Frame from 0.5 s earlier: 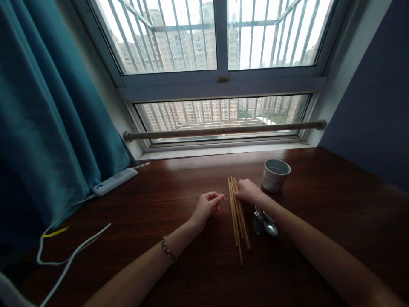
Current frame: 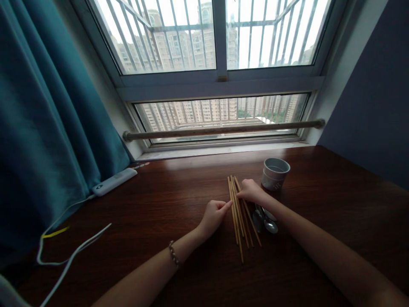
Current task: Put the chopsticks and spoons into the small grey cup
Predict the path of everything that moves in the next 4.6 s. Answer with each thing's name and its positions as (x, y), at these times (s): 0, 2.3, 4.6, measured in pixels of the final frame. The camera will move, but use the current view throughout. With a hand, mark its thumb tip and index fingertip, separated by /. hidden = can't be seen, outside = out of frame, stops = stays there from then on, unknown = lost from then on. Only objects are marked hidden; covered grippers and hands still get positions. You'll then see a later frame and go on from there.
pair of wooden chopsticks: (247, 212) hidden (286, 151)
pair of wooden chopsticks: (235, 218) (230, 219) (282, 149)
pair of wooden chopsticks: (241, 212) (241, 212) (245, 220)
left hand: (233, 200)/(223, 216) (233, 192)/(227, 191) (279, 148)/(272, 146)

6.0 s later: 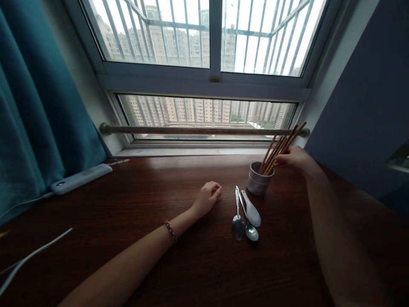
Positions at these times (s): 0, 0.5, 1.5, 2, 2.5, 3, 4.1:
white ceramic spoon: (251, 210) (251, 210) (254, 189) (261, 166) (259, 166) (256, 166) hidden
metal spoon with patterned handle: (238, 216) (238, 216) (236, 215) (230, 214) (232, 202) (230, 171) (262, 157)
left hand: (221, 188)/(222, 191) (224, 193)/(224, 195) (240, 203)/(232, 204) (237, 202)/(231, 208) (236, 193)/(231, 197) (230, 161)/(225, 163) (263, 156)/(257, 155)
right hand: (274, 159)/(274, 157) (268, 166)/(275, 168) (253, 177)/(255, 179) (262, 158)/(263, 160) (250, 165)/(254, 169) (257, 175)/(261, 183) (238, 201)/(237, 195)

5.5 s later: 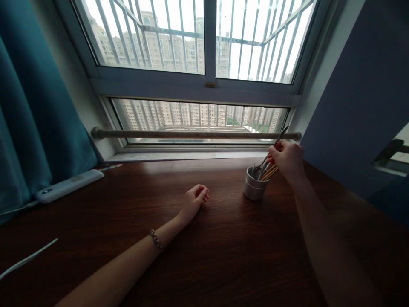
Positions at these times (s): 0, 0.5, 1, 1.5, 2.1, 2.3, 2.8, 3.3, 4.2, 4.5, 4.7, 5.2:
metal spoon with patterned handle: (263, 167) (263, 167) (263, 167) (249, 156) (244, 163) stops
plain metal spoon: (270, 153) (267, 156) hidden hidden hidden (252, 163) stops
left hand: (207, 189)/(208, 192) (208, 190)/(208, 193) (208, 191)/(208, 194) (208, 190)/(208, 194) (208, 191)/(208, 194) (208, 191)/(208, 194) (209, 191)/(209, 194) (209, 191)/(209, 194) (208, 190)/(209, 194) (209, 191)/(209, 194) (209, 191)/(208, 194) (208, 190)/(207, 201)
right hand: (270, 147)/(270, 152) (264, 155)/(264, 159) (258, 163)/(255, 171) (247, 166)/(251, 170) (266, 167)/(263, 165) (266, 166)/(261, 165) (260, 162)/(259, 157) (251, 167)/(254, 164) (250, 170)/(250, 163) (249, 163)/(253, 163) (248, 162)/(254, 162) (251, 156)/(257, 157)

